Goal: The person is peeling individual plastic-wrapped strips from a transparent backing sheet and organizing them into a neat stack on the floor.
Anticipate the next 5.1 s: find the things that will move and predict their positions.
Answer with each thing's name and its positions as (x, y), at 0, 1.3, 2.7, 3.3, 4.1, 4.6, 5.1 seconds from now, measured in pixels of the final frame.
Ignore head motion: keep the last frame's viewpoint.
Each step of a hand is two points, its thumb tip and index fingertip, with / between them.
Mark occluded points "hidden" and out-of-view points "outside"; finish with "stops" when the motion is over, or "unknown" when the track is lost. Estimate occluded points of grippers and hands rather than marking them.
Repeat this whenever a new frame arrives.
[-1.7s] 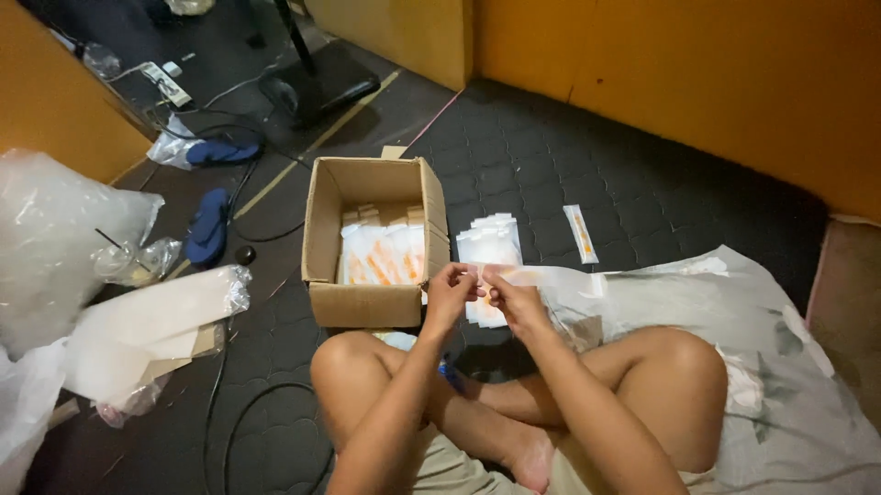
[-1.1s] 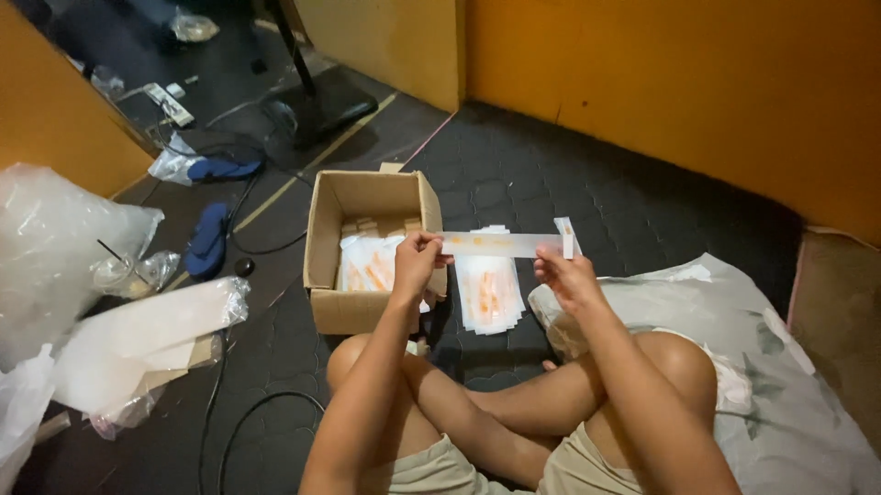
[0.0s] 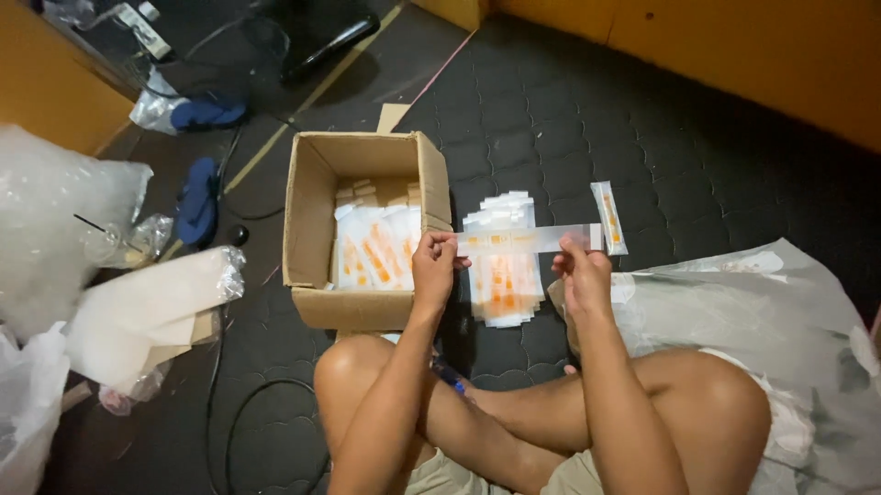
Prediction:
translucent plastic strip with orange print: (527, 241) (506, 284) (492, 284) (493, 280) (562, 277) (508, 253) (506, 250)
left hand: (453, 242)/(455, 238) (510, 240)/(506, 238) (496, 233)/(493, 230) (490, 232)/(488, 229) (504, 278)/(498, 278) (453, 255)/(451, 252) (452, 250)/(452, 248)
right hand: (563, 241)/(568, 239) (511, 253)/(509, 242) (482, 335)/(487, 324) (485, 333)/(488, 322) (514, 279)/(514, 282) (559, 255)/(563, 254) (569, 252)/(572, 250)

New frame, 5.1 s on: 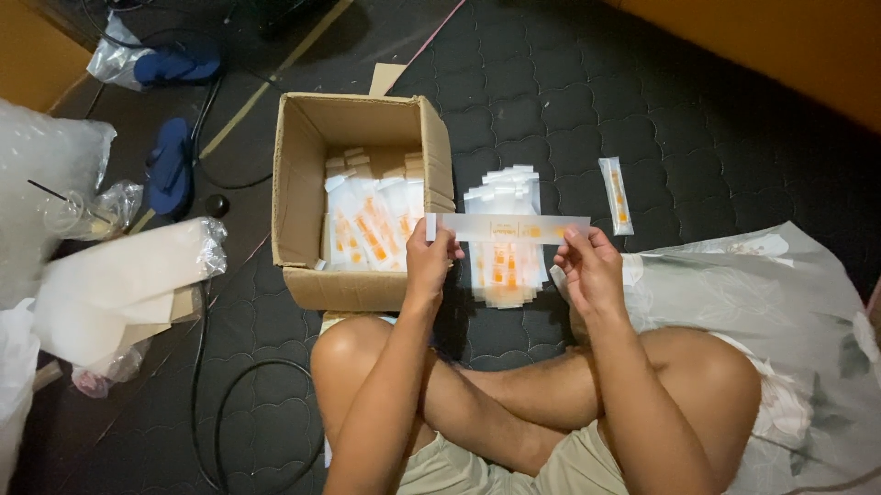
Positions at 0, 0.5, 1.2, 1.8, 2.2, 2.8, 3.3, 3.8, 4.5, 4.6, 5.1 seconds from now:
translucent plastic strip with orange print: (508, 228) (509, 227) (545, 272) (513, 283) (506, 253) (501, 254) (500, 251) (502, 250) (533, 248) (528, 247) (512, 246)
left hand: (451, 229)/(451, 227) (451, 230)/(449, 228) (502, 296)/(504, 265) (495, 219)/(493, 221) (483, 186)/(483, 188) (488, 185)/(486, 184) (488, 184)/(489, 182) (480, 197)/(479, 197) (504, 230)/(521, 216) (516, 222)/(520, 214) (498, 199)/(497, 199)
right hand: (573, 231)/(576, 229) (574, 230)/(578, 230) (578, 226)/(584, 224) (508, 274)/(510, 266) (513, 301)/(509, 287) (507, 305)/(506, 290) (507, 305)/(507, 290) (505, 311)/(511, 304) (570, 231)/(536, 229) (557, 233)/(530, 230) (525, 283)/(512, 274)

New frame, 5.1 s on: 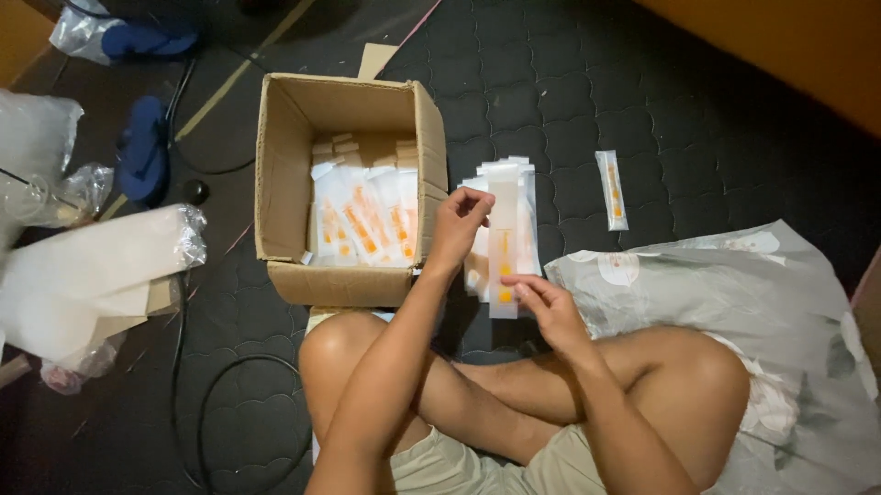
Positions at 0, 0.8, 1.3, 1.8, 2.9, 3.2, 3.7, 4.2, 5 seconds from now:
translucent plastic strip with orange print: hidden hidden hidden hidden hidden (374, 229) (345, 179) (469, 218) (507, 248)
left hand: (494, 199)/(493, 199) (488, 204)/(489, 203) (497, 208)/(495, 208) (492, 216)/(484, 203) (360, 199)/(365, 186) (361, 203)/(366, 196) (338, 182)/(335, 175) (438, 223)/(434, 209) (486, 237)/(487, 233)
right hand: (520, 287)/(506, 278) (515, 313)/(499, 310) (507, 306)/(502, 300) (496, 307)/(503, 294) (381, 221)/(383, 216) (386, 218)/(388, 213) (357, 186)/(355, 177) (515, 227)/(511, 215) (529, 260)/(529, 247)

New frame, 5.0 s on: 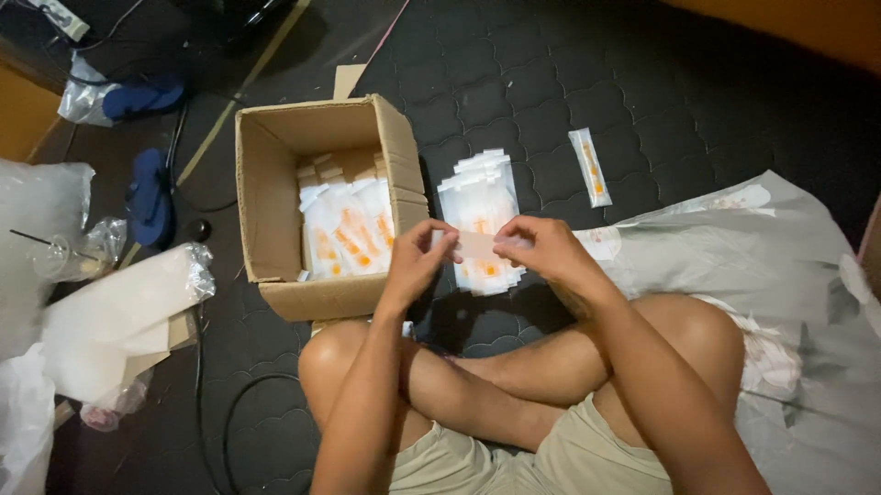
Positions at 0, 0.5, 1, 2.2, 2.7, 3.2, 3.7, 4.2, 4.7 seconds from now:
translucent plastic strip with orange print: (476, 245) (478, 225) (480, 222) (512, 254) (488, 271) (479, 264) (472, 262) (472, 263) (471, 250)
left hand: (453, 237)/(455, 233) (412, 225)/(413, 221) (414, 221)/(415, 218) (482, 272)/(485, 248) (476, 232)/(476, 232) (463, 201)/(462, 202) (454, 201)/(454, 202) (454, 203)/(453, 204) (429, 199)/(431, 197)
right hand: (498, 255)/(498, 241) (542, 226)/(540, 213) (543, 219)/(545, 203) (528, 218)/(529, 203) (489, 260)/(493, 225) (489, 296)/(488, 262) (487, 317)/(483, 287) (487, 318)/(482, 292) (500, 295)/(499, 284)

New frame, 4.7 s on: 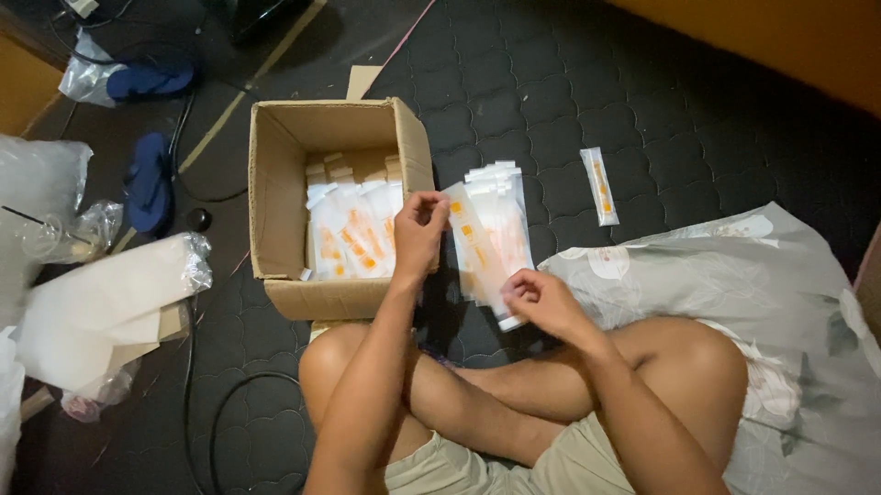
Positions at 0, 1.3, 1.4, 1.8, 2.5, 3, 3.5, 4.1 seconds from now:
translucent plastic strip with orange print: (483, 256) (545, 256) (534, 242) (519, 234) (520, 232) (522, 232) (537, 273) (495, 268)
left hand: (447, 202)/(448, 200) (472, 245)/(474, 247) (453, 236)/(455, 237) (438, 229)/(438, 227) (439, 228)/(439, 226) (441, 229)/(440, 227) (498, 276)/(499, 260) (479, 216)/(478, 222)
right hand: (508, 302)/(507, 291) (522, 254)/(525, 253) (542, 243)/(544, 247) (565, 234)/(571, 235) (568, 232)/(573, 231) (569, 236)/(575, 230) (542, 237)/(546, 231) (502, 285)/(504, 267)

